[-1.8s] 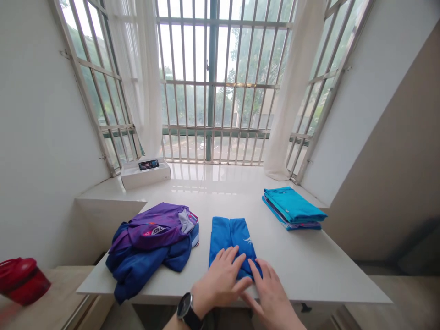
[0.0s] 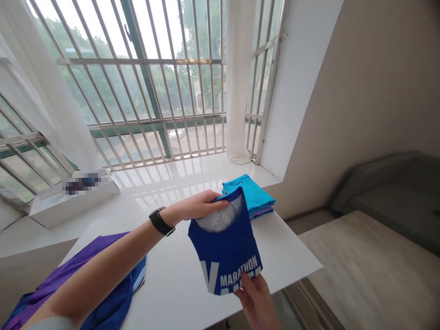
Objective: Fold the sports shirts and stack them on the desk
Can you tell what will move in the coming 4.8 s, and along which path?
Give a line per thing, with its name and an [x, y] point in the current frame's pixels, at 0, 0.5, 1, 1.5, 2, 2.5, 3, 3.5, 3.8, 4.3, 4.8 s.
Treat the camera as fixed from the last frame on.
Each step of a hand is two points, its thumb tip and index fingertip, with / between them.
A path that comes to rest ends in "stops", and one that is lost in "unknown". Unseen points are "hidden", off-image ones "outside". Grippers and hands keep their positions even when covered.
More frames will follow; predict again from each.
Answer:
blue marathon shirt: [225, 246] [247, 184] [247, 186] [240, 193] stops
purple shirt with pink patterned sleeve: [86, 258] [86, 258] [86, 258] [86, 258] [86, 258] [86, 258] [113, 266] [146, 262] [197, 252] [204, 259] [207, 256]
left hand: [232, 204]/[229, 215] [246, 167]/[242, 174] [246, 172]/[242, 175] [257, 186]/[258, 182] [257, 185]/[255, 178] [143, 277]/[146, 256] [81, 297]/[87, 288] [132, 272]/[140, 263] [140, 250]/[152, 248] [186, 253]/[184, 235] [157, 230]/[162, 238]
right hand: [244, 273]/[241, 267] [261, 193]/[261, 194] [262, 194]/[265, 199] [243, 201]/[264, 191] [242, 204]/[266, 195] [243, 200]/[268, 190] [167, 238]/[166, 232] [154, 265]/[152, 245] [181, 228]/[181, 230] [174, 235]/[180, 236] [182, 230]/[185, 227]

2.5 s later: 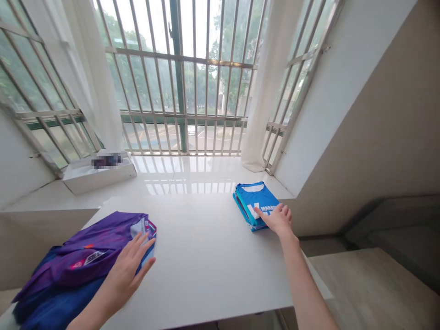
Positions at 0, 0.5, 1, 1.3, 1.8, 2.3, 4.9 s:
purple shirt with pink patterned sleeve: [93, 247] [94, 243] [118, 243] [169, 250] [180, 261] [178, 254] hidden
left hand: [154, 257]/[158, 239] [100, 260]/[105, 254] [147, 250]/[154, 244] [159, 232]/[168, 233] [194, 245]/[194, 228] [172, 217]/[175, 225] unknown
right hand: [256, 206]/[283, 202] [178, 227]/[178, 221] [164, 249]/[164, 230] [194, 220]/[193, 222] [186, 225]/[191, 227] [193, 222]/[196, 221] unknown

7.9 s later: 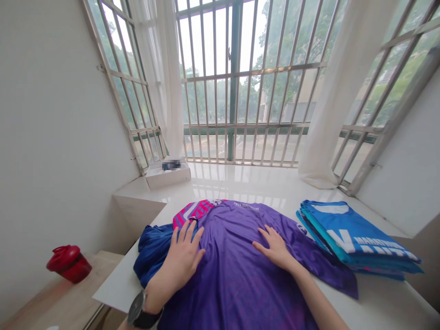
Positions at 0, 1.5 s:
navy blue polo shirt: [154, 251] [173, 240]
left hand: [202, 249]/[205, 230] [203, 217]/[196, 214]

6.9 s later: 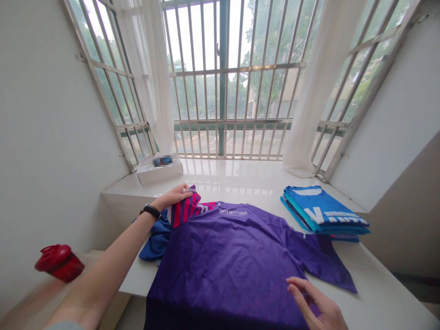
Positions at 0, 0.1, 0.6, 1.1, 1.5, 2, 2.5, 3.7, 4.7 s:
purple shirt with pink patterned sleeve: [230, 263] [229, 263] [225, 260] [233, 244] [233, 244] [233, 244] [233, 244] [230, 249] [228, 245]
left hand: [196, 193]/[191, 193] [190, 191]/[188, 188] [203, 208]/[201, 204] [241, 219]/[239, 207] [237, 212]/[235, 203] [234, 210]/[228, 200] [232, 208]/[228, 199] [217, 214]/[214, 200] [254, 220]/[251, 209]
right hand: [289, 287]/[285, 284] [267, 277]/[264, 266] [250, 273]/[248, 252] [300, 252]/[299, 257] [255, 224]/[257, 217] [247, 220]/[252, 209] [248, 220]/[253, 209] [262, 212]/[261, 207] [277, 210]/[282, 213]

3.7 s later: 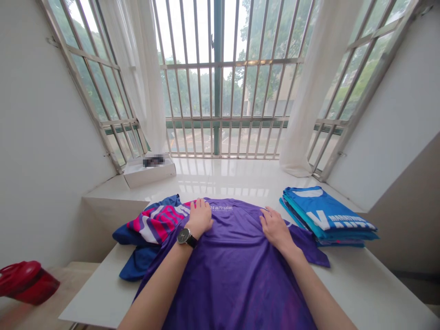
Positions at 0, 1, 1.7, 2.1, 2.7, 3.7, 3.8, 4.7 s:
purple shirt with pink patterned sleeve: [228, 264] [226, 258] [224, 258] [223, 256] [225, 260] [224, 260] [223, 258] [221, 261]
left hand: [213, 220]/[210, 204] [254, 226]/[250, 213] [254, 226]/[249, 213] [254, 225]/[249, 210] [255, 225]/[251, 211] [235, 217]/[236, 211] [236, 221]/[235, 214] [229, 207]/[226, 201]
right hand: [262, 216]/[261, 210] [279, 214]/[283, 217] [285, 230]/[283, 225] [292, 205]/[289, 197] [273, 205]/[270, 205] [258, 213]/[254, 209] [256, 212]/[251, 207] [259, 208]/[258, 210]

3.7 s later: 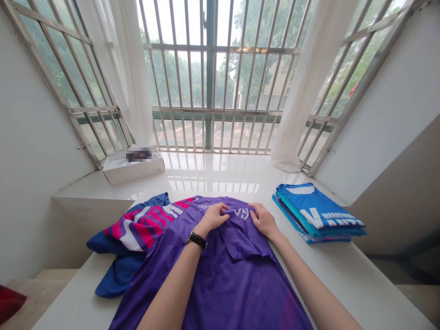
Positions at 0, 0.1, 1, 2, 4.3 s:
purple shirt with pink patterned sleeve: [217, 264] [216, 262] [213, 265] [212, 261] [223, 288]
left hand: [228, 217]/[229, 210] [229, 222]/[228, 214] [222, 207]/[219, 199] [220, 212]/[223, 207] [231, 213]/[230, 203]
right hand: [252, 212]/[248, 207] [249, 211]/[245, 205] [252, 207]/[251, 208] [257, 202]/[256, 202] outside

